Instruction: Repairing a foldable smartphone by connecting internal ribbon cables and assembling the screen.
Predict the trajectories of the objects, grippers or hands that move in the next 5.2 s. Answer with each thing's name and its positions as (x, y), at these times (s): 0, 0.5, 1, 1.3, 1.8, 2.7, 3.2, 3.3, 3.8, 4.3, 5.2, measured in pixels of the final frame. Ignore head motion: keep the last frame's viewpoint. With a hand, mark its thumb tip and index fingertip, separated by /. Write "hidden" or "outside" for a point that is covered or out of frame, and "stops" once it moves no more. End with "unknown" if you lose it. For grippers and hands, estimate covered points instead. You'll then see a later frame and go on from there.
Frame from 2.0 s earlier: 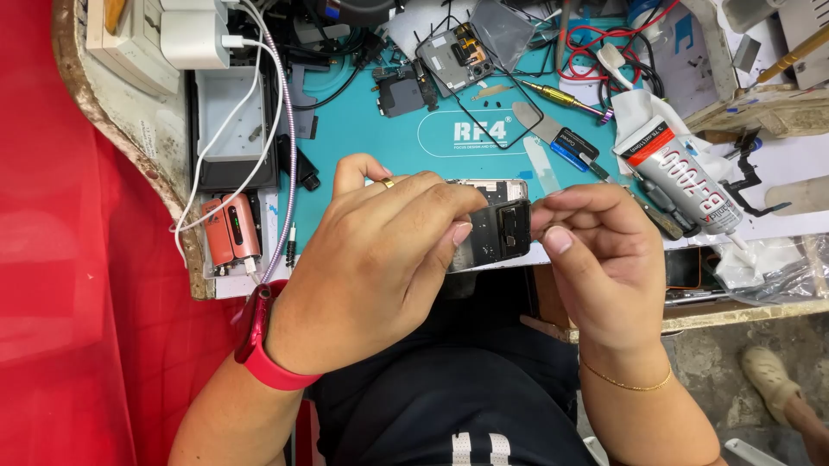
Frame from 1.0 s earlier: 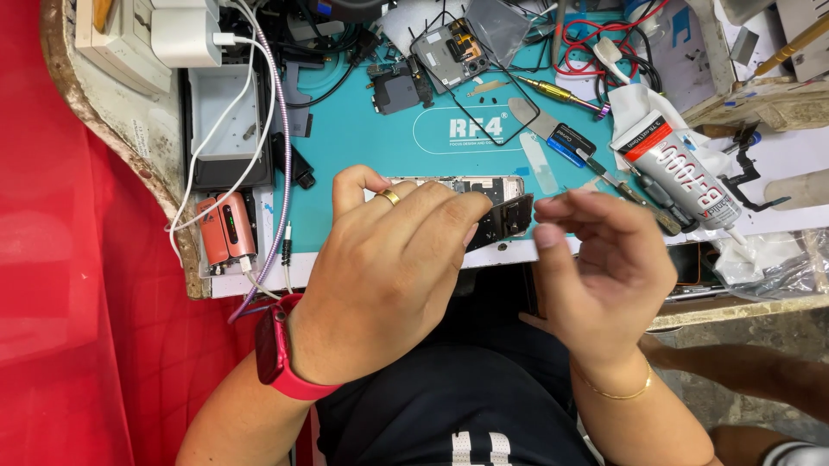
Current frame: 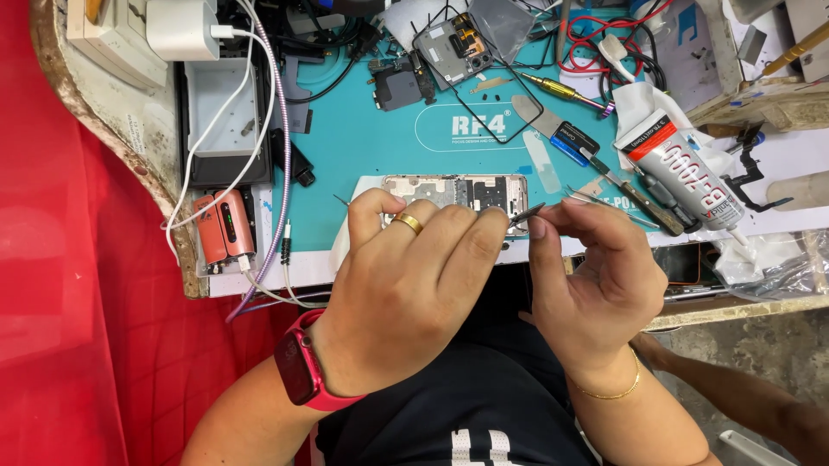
black foldable display panel: (510, 224) (496, 237) (481, 247) (489, 247) (514, 242) (520, 238) (478, 278) (476, 279) (472, 286) (473, 259) (495, 282)
left hand: (472, 224)/(494, 217) (463, 229)/(487, 217) (467, 227)/(476, 220) (462, 241)/(479, 229) (478, 257)/(493, 245) (499, 261)/(506, 244) (469, 254)/(481, 241) (465, 253)/(476, 246) (478, 330)/(470, 283) (479, 287)/(497, 296) (504, 319)/(515, 311)
right hand: (543, 220)/(572, 207) (564, 207)/(575, 189) (558, 242)/(562, 221) (550, 252)/(577, 234) (550, 238)/(568, 236) (565, 235)/(582, 228) (582, 269)/(558, 249) (570, 307)/(558, 279) (537, 298)/(556, 272) (564, 332)/(626, 340) (554, 316)/(623, 365)

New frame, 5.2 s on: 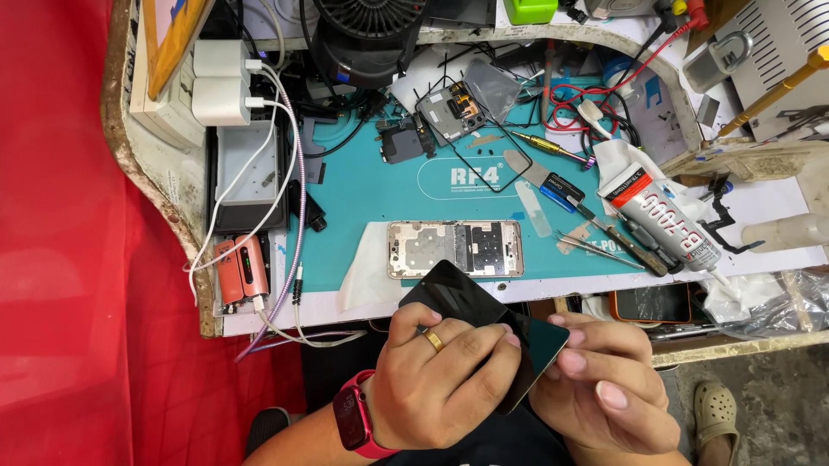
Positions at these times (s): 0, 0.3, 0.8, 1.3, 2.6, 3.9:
black foldable display panel: (495, 317) (495, 314) (496, 309) (489, 301) (502, 314) (504, 335)
left hand: (504, 350)/(514, 344) (509, 346)/(514, 339) (506, 342)/(513, 336) (493, 330)/(503, 319) (508, 339)/(506, 333) (515, 352)/(506, 350)
right hand: (549, 349)/(612, 393) (556, 363)/(621, 375) (573, 350)/(610, 337) (566, 356)/(614, 346) (544, 332)/(549, 325) (560, 316)/(586, 300)

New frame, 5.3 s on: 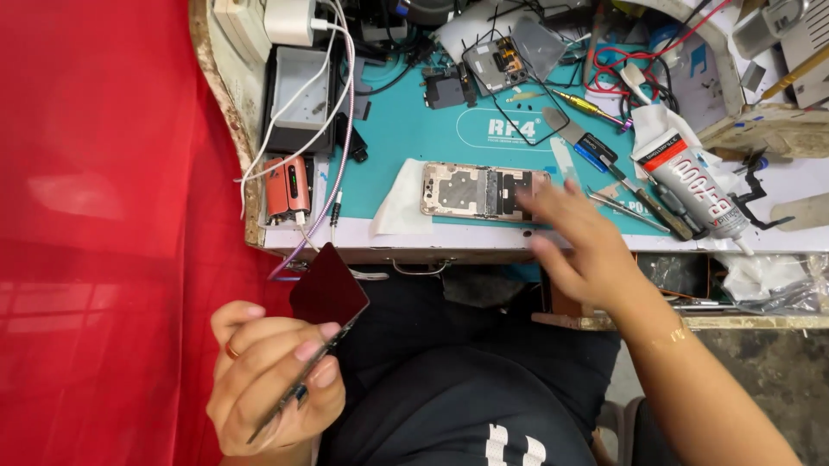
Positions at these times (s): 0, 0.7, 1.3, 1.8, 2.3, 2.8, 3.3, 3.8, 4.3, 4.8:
black foldable display panel: (324, 317) (402, 329) (540, 216) (625, 174) (640, 175) (629, 182) (635, 183) (643, 185) (566, 232) (505, 188)
left hand: (325, 358)/(312, 353) (418, 376)/(437, 370) (558, 198)/(566, 199) (463, 189)/(454, 147) (482, 191)/(470, 152) (449, 165)/(461, 161) (432, 167)/(457, 175) (458, 241)/(449, 249) (517, 219)/(493, 164) (481, 189)/(446, 131)
right hand: (534, 241)/(522, 198) (456, 332)/(471, 270) (580, 205)/(540, 203) (600, 204)/(660, 139) (620, 194)/(675, 143) (603, 206)/(665, 142) (607, 209)/(673, 145) (615, 211)/(683, 148) (571, 268)/(620, 158) (514, 246)/(517, 198)

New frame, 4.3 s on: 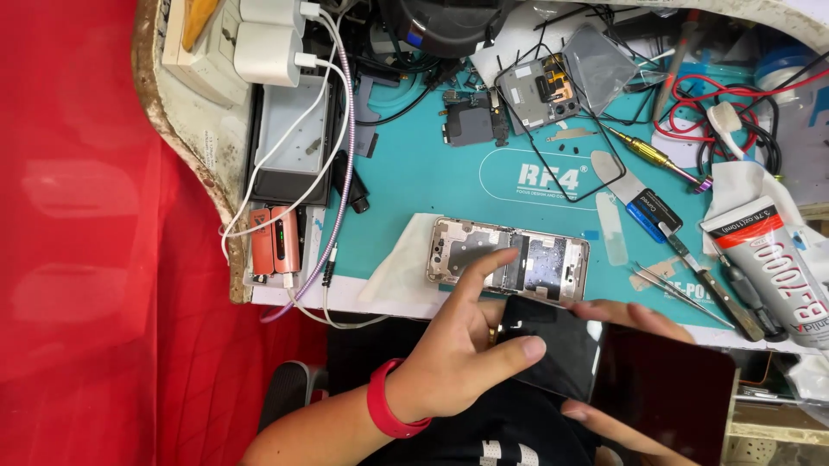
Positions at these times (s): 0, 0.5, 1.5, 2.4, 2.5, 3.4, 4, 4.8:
black foldable display panel: (598, 365) (528, 296) (596, 266) (498, 252) (496, 250) (486, 245) stops
left hand: (538, 346)/(518, 251) (497, 295)/(461, 212) (459, 298)/(461, 215) (401, 268)/(404, 262) (399, 269)/(404, 262) (402, 275)/(416, 260) (404, 273)/(417, 260) (387, 260)/(391, 267)
right hand: (600, 398)/(687, 273) (531, 363)/(542, 310) (592, 305)/(589, 232) (491, 296)/(470, 243) (489, 291)/(467, 240) (473, 275)/(461, 237) stops

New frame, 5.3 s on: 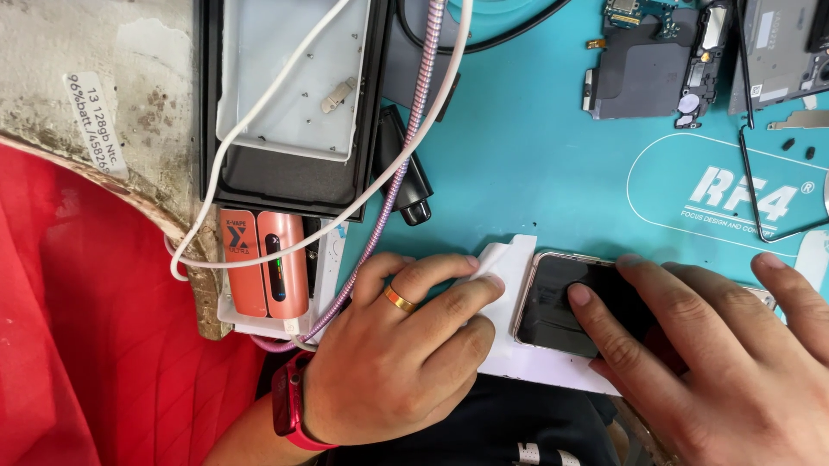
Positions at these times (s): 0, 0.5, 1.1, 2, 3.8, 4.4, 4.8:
black foldable display panel: (624, 311) (625, 312) (626, 311) (626, 311) (665, 323) stops
left hand: (471, 320)/(470, 336) (473, 320)/(473, 334) (474, 318)/(473, 336) (473, 317)/(472, 336) (506, 335)/(546, 311) (514, 333)/(556, 306) (515, 330)/(558, 306)

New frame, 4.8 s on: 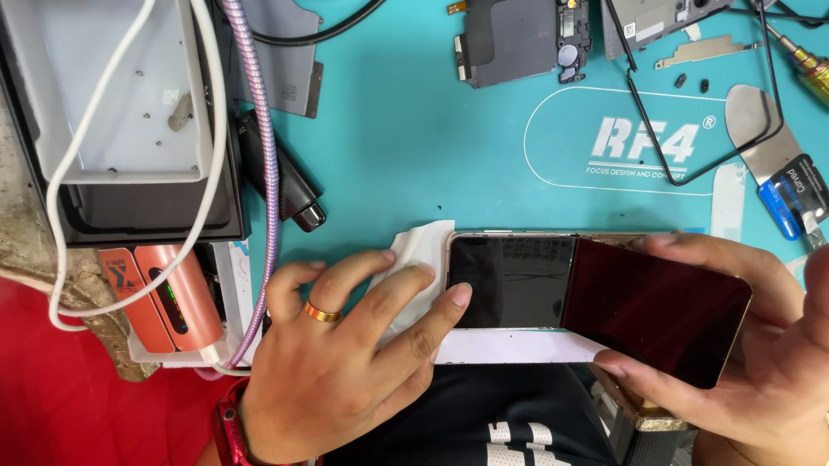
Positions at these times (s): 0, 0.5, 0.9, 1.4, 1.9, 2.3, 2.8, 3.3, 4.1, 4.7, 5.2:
black foldable display panel: (575, 287) (577, 289) (573, 289) (575, 288) (576, 289) (499, 276) (596, 364) outside outside outside outside
foldable phone metal chassis: (593, 238) (593, 238) (593, 238) (593, 238) (593, 238) (485, 227) (541, 265) (606, 417) (494, 424) outside outside
left hand: (430, 322)/(464, 291) (431, 322)/(465, 293) (431, 333)/(471, 301) (477, 349)/(512, 309) (475, 354)/(508, 313) (470, 378)/(501, 324) (468, 435)/(461, 411) outside/(624, 423) (504, 437)/(479, 438) outside outside
right hand: (610, 372)/(823, 247) (616, 385)/(805, 240) (617, 375)/(822, 252) (613, 378)/(818, 256) (599, 361)/(600, 256) (535, 331)/(527, 246) (571, 340)/(554, 279) (732, 460)/(775, 304) unknown

